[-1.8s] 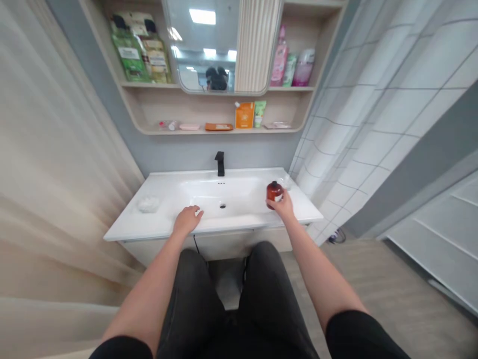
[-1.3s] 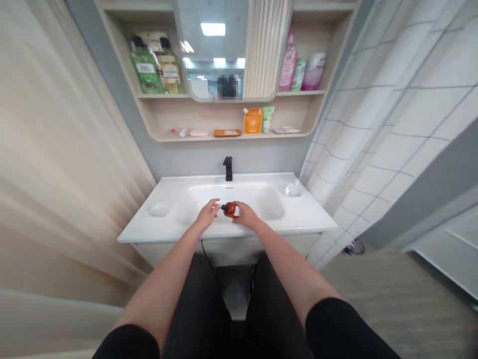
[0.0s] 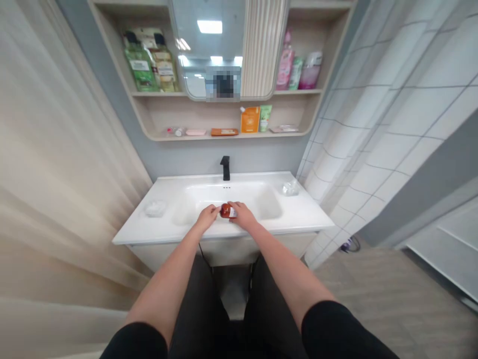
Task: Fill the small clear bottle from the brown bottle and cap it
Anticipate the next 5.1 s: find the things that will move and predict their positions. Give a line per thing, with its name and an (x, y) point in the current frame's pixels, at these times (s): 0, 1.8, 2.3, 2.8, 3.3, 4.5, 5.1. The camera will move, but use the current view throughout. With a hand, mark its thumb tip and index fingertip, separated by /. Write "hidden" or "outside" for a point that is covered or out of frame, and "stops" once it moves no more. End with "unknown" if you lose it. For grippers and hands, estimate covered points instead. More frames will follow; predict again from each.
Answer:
brown bottle: (228, 211) (238, 204) (236, 204) (233, 207) stops
small clear bottle: (155, 208) (153, 207) (171, 199) (210, 201) (213, 202) stops
left hand: (221, 207)/(218, 213) (163, 210)/(144, 205) (180, 202)/(165, 195) (214, 206)/(207, 197) (216, 208)/(212, 197) (212, 210)/(216, 196) (211, 211)/(216, 196)
right hand: (231, 221)/(227, 203) (234, 213)/(240, 200) (232, 214)/(237, 200) (231, 217)/(233, 201) (230, 218)/(232, 202) stops

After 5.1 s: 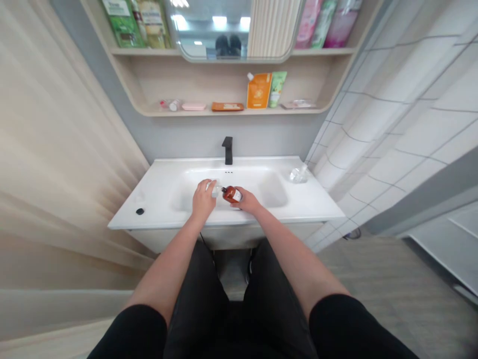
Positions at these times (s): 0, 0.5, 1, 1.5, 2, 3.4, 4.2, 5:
small clear bottle: (215, 189) (215, 189) (215, 189) (216, 189) (217, 187) (223, 179) (227, 176) (230, 171)
left hand: (211, 197)/(218, 181) (211, 197)/(218, 181) (211, 195)/(218, 182) (211, 195)/(219, 182) (211, 194)/(220, 180) (216, 186)/(228, 173) (220, 181)/(232, 171) (224, 178)/(235, 170)
right hand: (231, 205)/(231, 189) (231, 206)/(232, 188) (232, 206)/(232, 188) (232, 205)/(232, 188) (232, 204)/(233, 187) (233, 200)/(236, 183) (233, 199)/(239, 182) (233, 198)/(239, 180)

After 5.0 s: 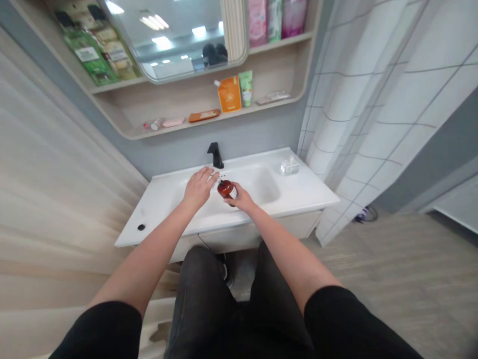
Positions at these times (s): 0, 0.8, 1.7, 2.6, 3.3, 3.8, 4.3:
brown bottle: (227, 190) (228, 190) (230, 189) (230, 189) (229, 190) (232, 190) (288, 175)
small clear bottle: (214, 177) (216, 171) (222, 164) (223, 164) (217, 169) (197, 197) (202, 199)
left hand: (210, 184)/(219, 175) (212, 182)/(223, 174) (219, 177)/(230, 173) (220, 178)/(231, 175) (215, 180)/(224, 171) (203, 200)/(193, 198) (208, 203)/(197, 198)
right hand: (223, 201)/(228, 183) (223, 200)/(228, 182) (225, 197)/(231, 179) (225, 197)/(231, 179) (224, 199)/(229, 180) (225, 198)/(232, 181) (279, 180)/(292, 167)

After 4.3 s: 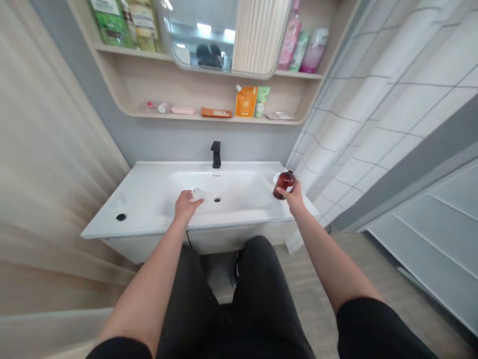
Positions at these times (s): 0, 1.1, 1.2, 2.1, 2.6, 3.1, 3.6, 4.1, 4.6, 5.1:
brown bottle: (284, 185) (295, 192) stops
small clear bottle: (198, 194) (208, 199) (209, 200) (216, 200) (217, 201) (220, 201) stops
white pump top: (122, 201) (122, 201) (122, 201) (169, 195) (197, 190) (208, 191) (210, 193) stops
left hand: (204, 200)/(193, 193) (211, 206)/(203, 195) (211, 207)/(206, 196) (130, 199)/(124, 197) (199, 192)/(202, 189) (207, 197)/(212, 191) (212, 195)/(211, 187) stops
right hand: (277, 189)/(288, 179) (209, 210)/(211, 192) (210, 211)/(212, 193) (212, 209)/(217, 194) (212, 211)/(215, 194) (211, 211)/(214, 193) (211, 205)/(215, 190) stops

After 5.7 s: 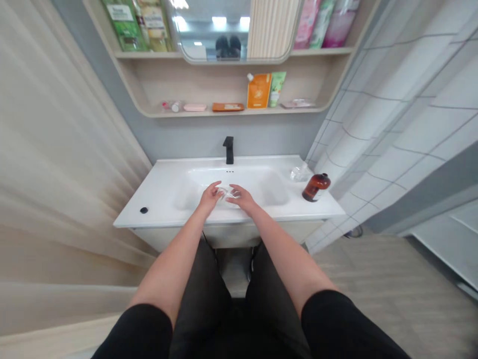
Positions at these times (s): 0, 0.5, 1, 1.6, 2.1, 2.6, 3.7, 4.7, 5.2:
small clear bottle: (229, 193) (192, 183) (163, 179) stops
white pump top: (220, 188) (182, 173) (158, 169) (155, 171) stops
small clear bottle: (297, 175) (297, 175) (297, 175) (297, 175) (298, 174) (292, 171) (230, 197) stops
white pump top: (303, 167) (303, 167) (303, 167) (303, 167) hidden hidden (230, 193) stops
left hand: (225, 192)/(222, 182) (187, 176)/(182, 173) (158, 172)/(157, 167) (220, 204)/(216, 208) (219, 203)/(215, 209) (219, 204)/(215, 208) (229, 198)/(228, 188) (233, 201)/(229, 191) (233, 201)/(229, 190)
right hand: (225, 200)/(228, 186) (226, 196)/(229, 186) (227, 197)/(229, 189) (228, 199)/(227, 195) (299, 165)/(305, 161) (293, 165)/(295, 163) (230, 207)/(231, 194) stops

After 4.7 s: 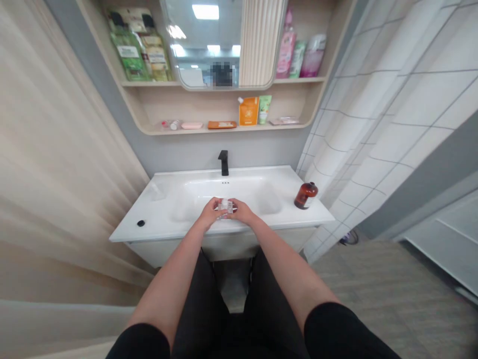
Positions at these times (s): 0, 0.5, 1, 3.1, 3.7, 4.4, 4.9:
small clear bottle: (226, 208) (225, 208) (226, 208) (228, 209) (227, 209) (224, 209) (215, 204)
white pump top: (224, 203) (224, 203) (224, 203) (138, 210) (133, 205) (143, 210) (143, 210)
left hand: (228, 211)/(225, 202) (228, 211)/(225, 201) (228, 211)/(223, 199) (144, 211)/(138, 210) (140, 205)/(133, 199) (228, 218)/(224, 205) (221, 212)/(212, 202)
right hand: (224, 218)/(225, 204) (224, 218)/(225, 204) (224, 218)/(225, 204) (225, 218)/(227, 203) (225, 217)/(227, 203) (225, 219)/(225, 203) (266, 202)/(272, 197)

